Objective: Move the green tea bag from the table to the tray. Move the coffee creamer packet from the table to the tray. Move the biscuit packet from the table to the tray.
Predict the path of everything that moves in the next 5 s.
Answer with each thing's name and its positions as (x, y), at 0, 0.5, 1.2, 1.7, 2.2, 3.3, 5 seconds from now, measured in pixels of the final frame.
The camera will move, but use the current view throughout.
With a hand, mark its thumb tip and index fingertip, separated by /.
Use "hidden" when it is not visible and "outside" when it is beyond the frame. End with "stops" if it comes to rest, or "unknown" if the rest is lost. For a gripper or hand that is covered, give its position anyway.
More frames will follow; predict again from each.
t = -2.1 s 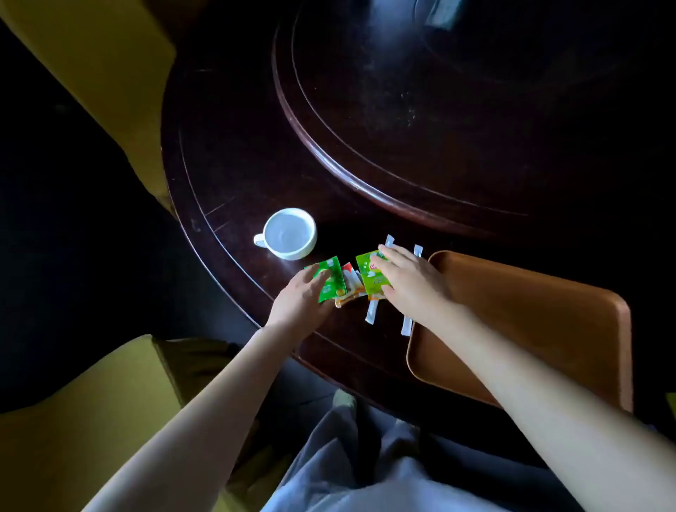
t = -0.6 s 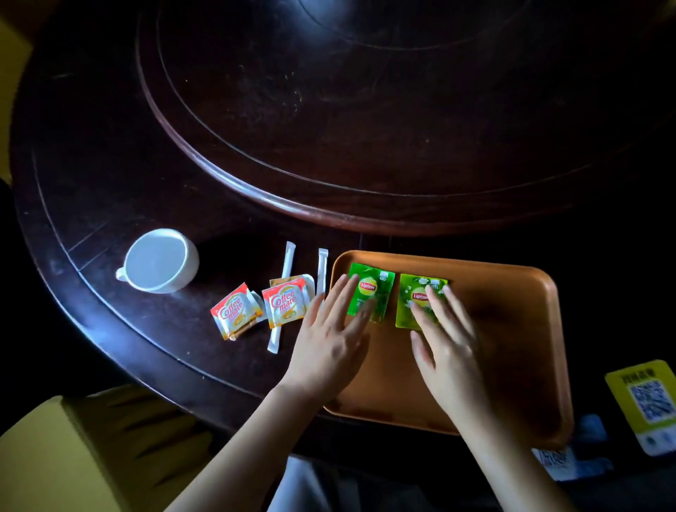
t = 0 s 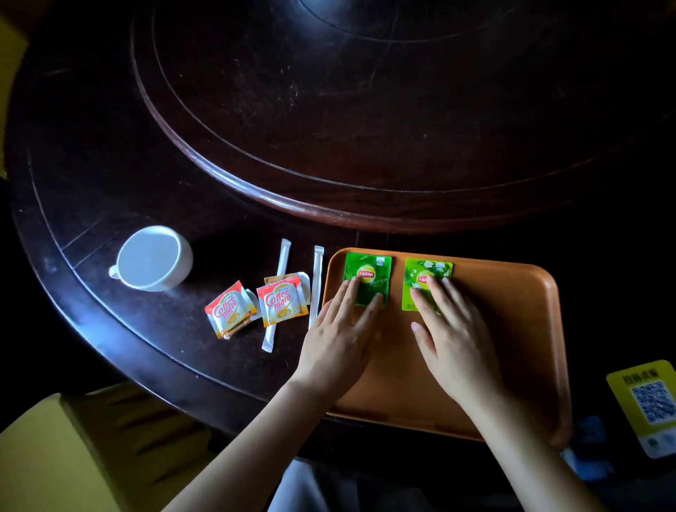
Coffee-mate creamer packet: (229, 308) (229, 308) (225, 308) (220, 314) (358, 347) stops
Coffee-mate creamer packet: (282, 300) (282, 300) (277, 303) (279, 300) (417, 348) stops
left hand: (374, 329)/(374, 297) (377, 326)/(372, 290) (239, 336)/(245, 311) (224, 330)/(225, 315) (359, 366)/(364, 351) (308, 355)/(307, 322) unknown
right hand: (417, 319)/(417, 291) (419, 315)/(417, 288) (299, 322)/(291, 320) (301, 303)/(296, 302) (432, 361)/(423, 366) (385, 342)/(386, 308) unknown

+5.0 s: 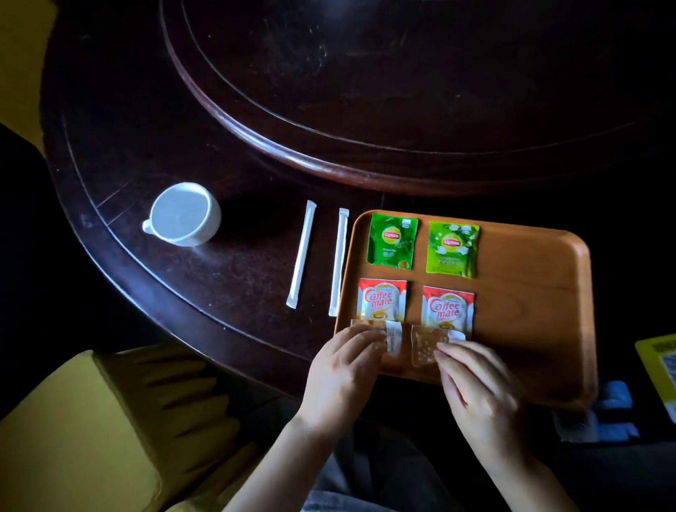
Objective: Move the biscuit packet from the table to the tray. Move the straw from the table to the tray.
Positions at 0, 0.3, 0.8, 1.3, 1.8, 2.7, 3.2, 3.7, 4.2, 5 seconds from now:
white paper-wrapped straw: (301, 254) (301, 254) (301, 254) (301, 254) (301, 254) (299, 248) (286, 263) (479, 297) (525, 320) (525, 319)
white paper-wrapped straw: (338, 262) (338, 262) (338, 262) (338, 262) (338, 262) (330, 236) (305, 253) (548, 295) (614, 323) (637, 324)

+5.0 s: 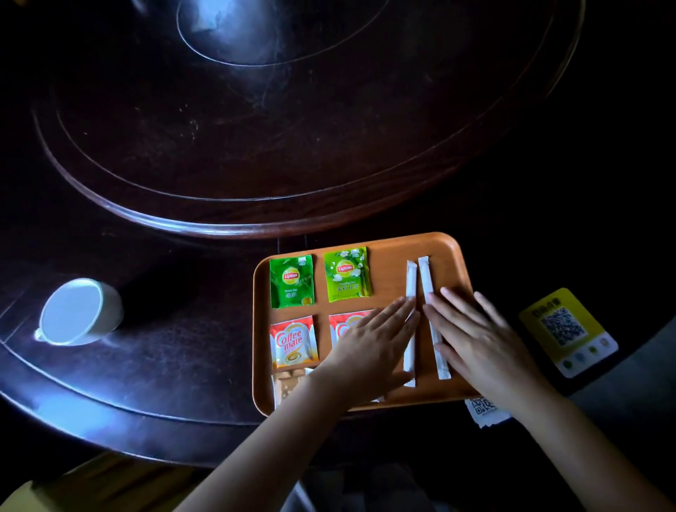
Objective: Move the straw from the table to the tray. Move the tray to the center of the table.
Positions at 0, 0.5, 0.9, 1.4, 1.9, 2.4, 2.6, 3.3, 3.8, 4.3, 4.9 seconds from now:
white paper-wrapped straw: (410, 323) (404, 321) (325, 131) stops
white paper-wrapped straw: (434, 317) (440, 314) (355, 124) stops
brown rectangular tray: (367, 324) (367, 324) (367, 324) (367, 324) (367, 324) (355, 321) (337, 310) (291, 154) (290, 127) (296, 138) (293, 134)
left hand: (411, 377)/(415, 309) (414, 374)/(405, 309) (414, 377)/(403, 312) (324, 315)/(321, 280) (260, 336)/(255, 328) (238, 349)/(244, 322) (219, 343)/(229, 313) (180, 185)/(187, 162) (194, 154)/(201, 136) (204, 162)/(206, 150) (179, 196)/(180, 191)
right hand: (438, 341)/(432, 309) (441, 329)/(439, 305) (441, 337)/(432, 303) (456, 312)/(455, 288) (462, 310)/(475, 284) (471, 303)/(461, 282) (458, 288)/(450, 266) (405, 128)/(402, 114) (387, 104)/(385, 89) (388, 117)/(386, 108) (353, 158)/(346, 148)

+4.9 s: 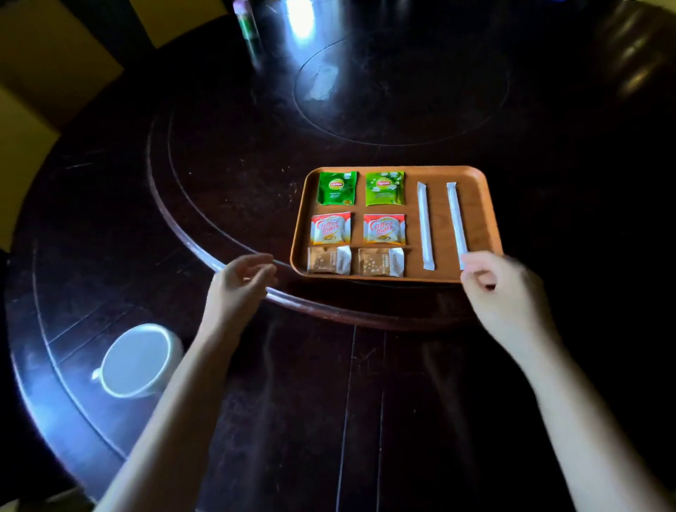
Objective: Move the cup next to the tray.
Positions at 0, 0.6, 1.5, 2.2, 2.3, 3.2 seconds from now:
white cup: (140, 361) (140, 361) (143, 359) (234, 214) (245, 206) (264, 203)
left hand: (274, 267)/(275, 259) (113, 376)/(103, 352) (108, 392)/(117, 394) (197, 217)/(199, 222) (209, 208)/(211, 212) (234, 207)/(239, 205)
right hand: (468, 271)/(459, 257) (318, 388)/(312, 351) (315, 390)/(310, 349) stops

